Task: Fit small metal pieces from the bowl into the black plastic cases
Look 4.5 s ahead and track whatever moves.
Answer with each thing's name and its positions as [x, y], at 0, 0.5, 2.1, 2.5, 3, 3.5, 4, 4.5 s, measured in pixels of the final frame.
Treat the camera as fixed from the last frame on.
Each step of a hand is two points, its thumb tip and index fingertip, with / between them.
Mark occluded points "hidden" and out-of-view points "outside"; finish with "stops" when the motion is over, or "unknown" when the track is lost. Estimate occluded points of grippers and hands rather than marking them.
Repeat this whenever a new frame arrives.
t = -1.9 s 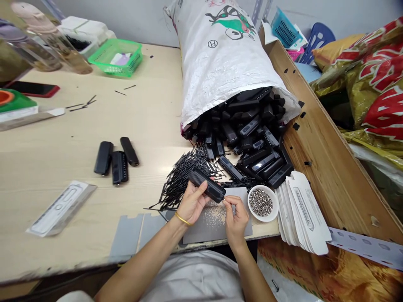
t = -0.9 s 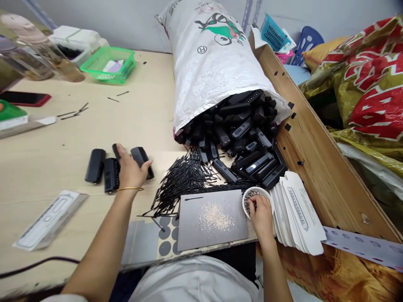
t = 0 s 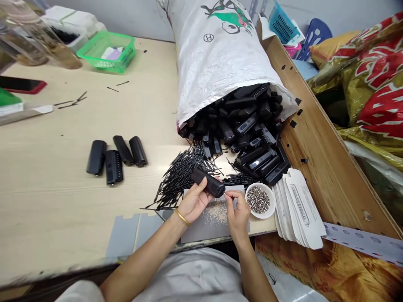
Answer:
black plastic case: [208, 183] [206, 185] [141, 135] stops
black plastic case: hidden hidden [200, 128] [208, 169] [206, 183] [206, 186] [149, 155] [132, 156]
black plastic case: hidden hidden hidden [196, 157] [200, 166] [200, 166] [200, 166] [203, 168]
left hand: [208, 178]/[211, 176] [206, 181]/[207, 173] [206, 139]/[194, 125] [213, 180]/[211, 166] [213, 183]/[211, 176] [213, 188]/[210, 177] [163, 162]/[152, 156] [194, 166]/[205, 163]
right hand: [229, 196]/[225, 196] [227, 197]/[222, 198] [256, 195]/[252, 195] [239, 194]/[239, 193] [228, 195]/[226, 194] [228, 199]/[224, 200] [253, 193]/[252, 193] [256, 195]/[256, 192]

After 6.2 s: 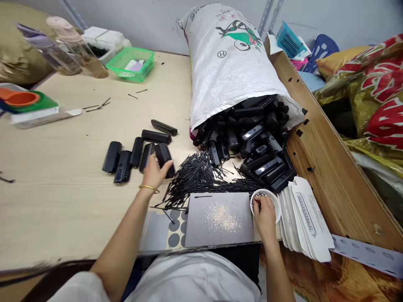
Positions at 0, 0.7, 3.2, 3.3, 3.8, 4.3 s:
black plastic case: [164, 159] [152, 155] stops
black plastic case: hidden [213, 156] [174, 154] stops
black plastic case: hidden hidden [217, 150] [215, 160] [210, 190] [214, 193]
left hand: [172, 164]/[160, 156] [211, 164]/[208, 154] [221, 156]/[216, 147] [220, 166]/[217, 159] [216, 189]/[213, 181] [219, 190]/[216, 181]
right hand: [255, 200]/[253, 199] [259, 203]/[258, 201] [256, 205]/[255, 203] [249, 203]/[248, 202] [228, 205]/[223, 206] [233, 206]/[230, 208]

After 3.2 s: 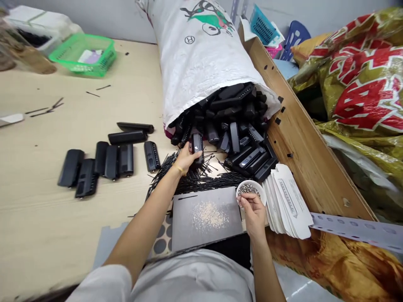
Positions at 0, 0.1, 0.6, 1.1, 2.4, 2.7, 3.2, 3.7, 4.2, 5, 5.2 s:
black plastic case: [152, 156] [152, 156] [152, 156] [152, 156] [152, 156] [152, 156] [152, 156] [122, 150] [131, 157] stops
black plastic case: [197, 147] [195, 157] [192, 190] [196, 192] [191, 193] [193, 193] [170, 179] [144, 149] [153, 156] stops
black plastic case: hidden hidden hidden hidden hidden hidden hidden hidden [178, 154] [190, 190] [192, 192]
left hand: [203, 153]/[197, 144] [201, 164]/[198, 156] [199, 188]/[196, 180] [201, 189]/[199, 179] [200, 192]/[192, 182] [201, 206]/[193, 189] [176, 173]/[177, 169] [161, 142]/[152, 139] [173, 158]/[180, 159] [200, 193]/[198, 178] [200, 193]/[198, 179]
right hand: [240, 197]/[240, 196] [234, 197]/[233, 196] [211, 203]/[207, 204] [216, 203]/[214, 205] [213, 204]/[208, 209] [222, 203]/[219, 203] [244, 194]/[244, 192] [246, 193]/[246, 195] [239, 193]/[239, 190] [217, 198]/[213, 200] [217, 198]/[213, 201]

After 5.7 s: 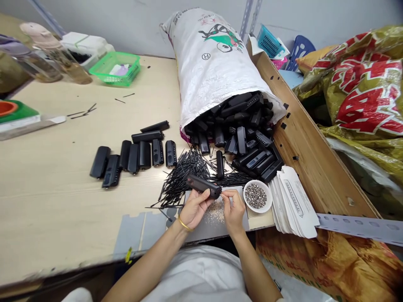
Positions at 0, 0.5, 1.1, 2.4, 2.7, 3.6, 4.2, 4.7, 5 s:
black plastic case: [204, 186] [204, 188] [147, 150] [154, 148] stops
black plastic case: [220, 164] [220, 164] [220, 164] [205, 187] [206, 189] [146, 150] [137, 185] stops
black plastic case: hidden hidden hidden hidden hidden hidden [198, 142] [208, 181] [210, 187]
left hand: [212, 190]/[208, 180] [211, 191]/[208, 184] [165, 158]/[147, 150] [198, 179]/[203, 177] [198, 182]/[205, 179] [168, 148]/[153, 141] [208, 152]/[201, 150] [199, 169]/[201, 170] [198, 178]/[205, 177]
right hand: [226, 194]/[223, 196] [225, 197]/[224, 196] [249, 194]/[247, 191] [223, 197]/[220, 199] [225, 197]/[223, 200] [248, 193]/[247, 196] [251, 195]/[248, 194] [239, 195]/[238, 195] [230, 197]/[226, 198]

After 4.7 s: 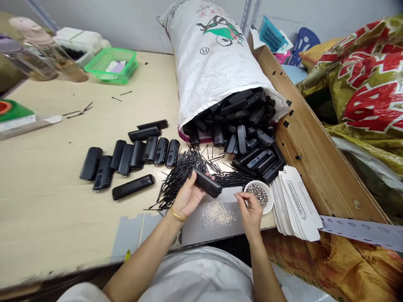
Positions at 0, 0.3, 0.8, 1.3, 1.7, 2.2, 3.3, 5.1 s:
black plastic case: [207, 183] [208, 189] [208, 189] [207, 190] [216, 208] [132, 165] stops
black plastic case: hidden hidden hidden hidden hidden [213, 130] [211, 184] [139, 144]
left hand: [197, 169]/[200, 170] [197, 179]/[204, 178] [196, 179]/[201, 178] [200, 179]/[198, 179] [187, 180]/[185, 173] [212, 141]/[202, 134] [199, 178]/[205, 174] [161, 148]/[150, 140]
right hand: [240, 196]/[238, 196] [229, 198]/[225, 200] [230, 200]/[226, 202] [227, 199]/[224, 203] [255, 197]/[253, 194] [254, 194]/[252, 196] [229, 198]/[225, 199] [254, 193]/[252, 195]

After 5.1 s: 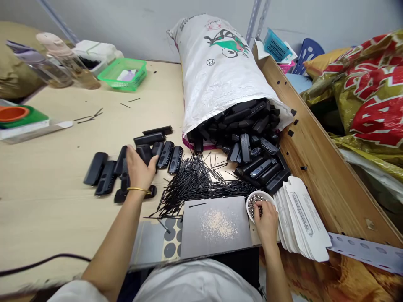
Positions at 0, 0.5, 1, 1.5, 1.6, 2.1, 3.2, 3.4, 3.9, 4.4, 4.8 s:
black plastic case: [144, 155] [158, 181] stops
black plastic case: [234, 152] [229, 157] [207, 188] [207, 192] [205, 193] [190, 174] [179, 163] [177, 161] stops
black plastic case: hidden hidden hidden hidden hidden hidden [196, 154] [207, 183] [210, 191] stops
left hand: [166, 155]/[155, 146] [231, 165]/[224, 165] [206, 184]/[210, 182] [207, 188]/[208, 183] [207, 187]/[207, 184] [200, 181]/[195, 171] [199, 160]/[194, 155] [206, 175]/[207, 171] [208, 183]/[213, 180] [205, 183]/[209, 179] [207, 184]/[209, 182]
right hand: [257, 204]/[255, 206] [254, 206]/[254, 205] [234, 205]/[231, 206] [228, 205]/[224, 207] [226, 205]/[224, 207] [257, 206]/[256, 204] [256, 206]/[256, 205] [237, 204]/[236, 204] [229, 204]/[228, 207] [230, 204]/[229, 203] [231, 206]/[228, 207]

